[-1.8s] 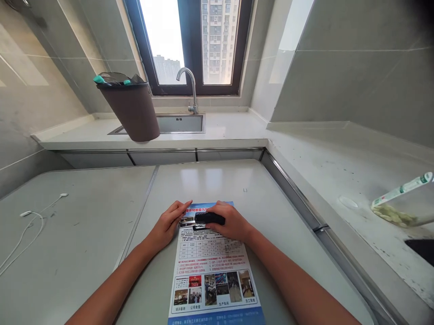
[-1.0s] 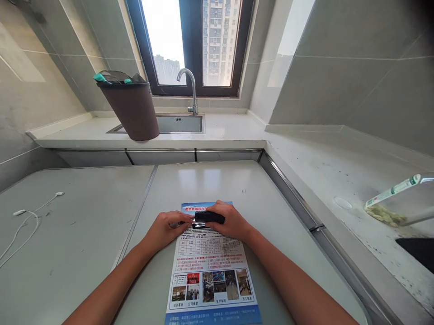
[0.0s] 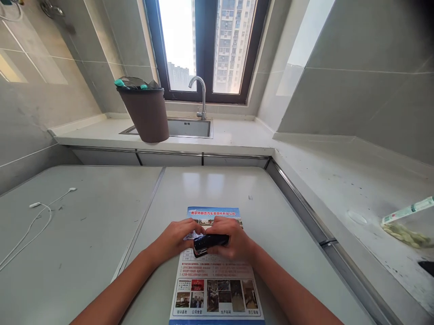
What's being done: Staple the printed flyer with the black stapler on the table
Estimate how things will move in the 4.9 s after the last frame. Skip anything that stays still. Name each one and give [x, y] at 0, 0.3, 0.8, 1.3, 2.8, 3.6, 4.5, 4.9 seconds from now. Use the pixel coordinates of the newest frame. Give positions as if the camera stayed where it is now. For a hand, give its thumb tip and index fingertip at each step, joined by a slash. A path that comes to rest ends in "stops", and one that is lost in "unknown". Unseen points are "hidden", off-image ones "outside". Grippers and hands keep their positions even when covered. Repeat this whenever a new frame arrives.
black stapler: [210, 243] [215, 225] [239, 200] [236, 203] [218, 241] [216, 244] stops
printed flyer: [216, 268] [216, 268] [211, 263] [196, 258] [200, 253] stops
left hand: [198, 241]/[201, 236] [196, 229]/[197, 223] [188, 226]/[198, 219] [176, 214]/[188, 211] stops
right hand: [207, 252]/[204, 242] [212, 230]/[211, 220] [239, 200]/[241, 194] [237, 204]/[236, 196] [214, 223]/[224, 241] [213, 226]/[223, 244] [214, 227]/[217, 239] [213, 227]/[217, 239]

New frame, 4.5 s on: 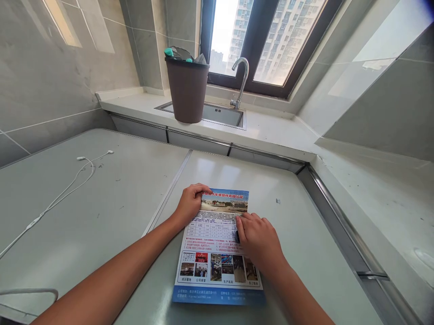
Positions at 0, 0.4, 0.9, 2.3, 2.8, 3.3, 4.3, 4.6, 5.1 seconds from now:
black stapler: [239, 237] [238, 236] [255, 237] [253, 234] [271, 202] [222, 220] [269, 230] [277, 232] [277, 232]
printed flyer: [221, 241] [221, 241] [221, 241] [218, 241] [220, 241] [226, 249] [278, 259] stops
left hand: [202, 194]/[213, 194] [202, 193]/[213, 195] [202, 194]/[213, 194] [203, 193]/[214, 194] [205, 193]/[214, 194] [210, 197]/[218, 195] [197, 178]/[185, 193] [190, 173]/[182, 187] [193, 177]/[185, 191]
right hand: [239, 219]/[239, 231] [239, 219]/[239, 231] [238, 219]/[238, 230] [248, 239]/[253, 233] [277, 205]/[280, 209] [227, 225]/[227, 219] [281, 243]/[275, 233] [298, 225]/[296, 224] [298, 201]/[310, 217]

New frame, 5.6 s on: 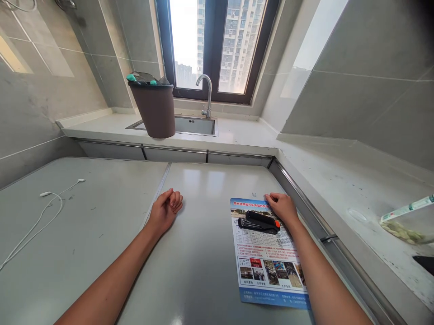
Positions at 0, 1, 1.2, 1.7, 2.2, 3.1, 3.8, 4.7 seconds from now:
black stapler: [260, 222] [260, 222] [260, 222] [260, 222] [214, 227] [208, 225] [170, 230] [165, 233]
printed flyer: [265, 246] [265, 246] [265, 246] [265, 246] [220, 248] [217, 248] [180, 254] [179, 255]
left hand: [175, 190]/[172, 208] [193, 232]/[184, 237] [184, 231]/[176, 228] [159, 195]/[151, 208] [146, 196]/[143, 206] [151, 206]/[146, 207] [146, 194]/[144, 206] [147, 197]/[139, 203]
right hand: [265, 195]/[274, 206] [251, 202]/[247, 190] [251, 202]/[247, 190] [247, 201]/[243, 190] [209, 203]/[207, 191] [212, 202]/[211, 191] [178, 203]/[178, 190] [238, 201]/[241, 211]

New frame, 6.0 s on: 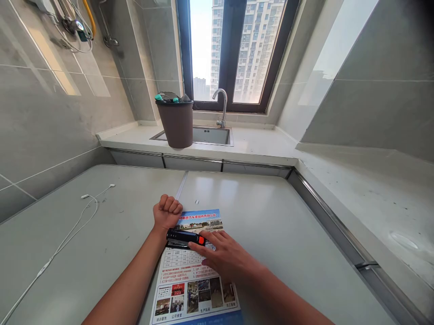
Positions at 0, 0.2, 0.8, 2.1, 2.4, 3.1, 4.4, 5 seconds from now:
black stapler: [186, 239] [186, 240] [212, 237] [232, 221] [232, 222] [233, 220] [228, 218] [232, 219]
printed flyer: [197, 265] [197, 265] [223, 266] [239, 263] stops
left hand: [170, 206]/[162, 210] [169, 206]/[161, 210] [198, 214]/[193, 216] [217, 226]/[219, 223] [217, 228]/[219, 222] [218, 228]/[219, 223] [208, 211]/[214, 207] [212, 213]/[213, 211]
right hand: [204, 262]/[190, 246] [210, 257]/[196, 250] [235, 253]/[226, 252] [238, 225]/[236, 216] [251, 210]/[250, 220] [237, 222]/[237, 214] [236, 225]/[227, 222] [234, 227]/[233, 219]

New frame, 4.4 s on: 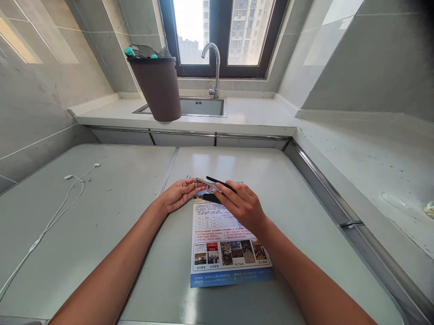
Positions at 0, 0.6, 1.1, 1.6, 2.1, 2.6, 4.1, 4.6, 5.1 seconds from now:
black stapler: [218, 190] [223, 191] [227, 192] [222, 188] [228, 194] [228, 194] [224, 191] stops
left hand: [197, 185]/[203, 181] [200, 185]/[202, 184] [213, 204]/[208, 195] [214, 208]/[204, 201] [188, 178]/[192, 172] [187, 184]/[196, 181] [197, 181]/[200, 180] [208, 192]/[210, 187] [211, 193]/[211, 189]
right hand: [225, 196]/[215, 193] [224, 198]/[224, 191] [225, 194]/[225, 189] [216, 207]/[209, 205] [262, 177]/[261, 175] [255, 178]/[255, 183] [224, 196]/[218, 180] [224, 198]/[216, 186] [225, 198]/[216, 186]

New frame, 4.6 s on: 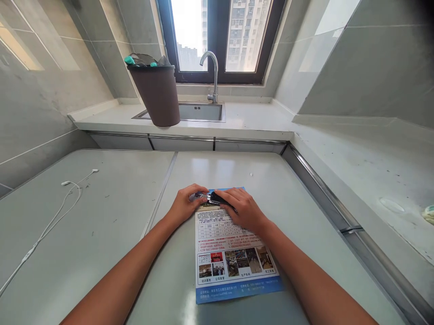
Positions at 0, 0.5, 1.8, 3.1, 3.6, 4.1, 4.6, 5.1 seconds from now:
black stapler: [219, 200] [220, 199] [221, 206] [249, 189] [242, 210] [235, 214] [236, 212] [262, 210]
printed flyer: [232, 239] [232, 239] [232, 239] [198, 222] [191, 218] [189, 221] stops
left hand: [207, 198]/[208, 193] [209, 199]/[210, 195] [211, 205]/[208, 202] [187, 180]/[186, 183] stops
right hand: [223, 204]/[214, 192] [223, 204]/[215, 192] [217, 210]/[213, 198] [246, 188]/[243, 180] [230, 196]/[242, 212] [223, 201]/[233, 216] [224, 202]/[231, 215] [223, 204]/[228, 211]

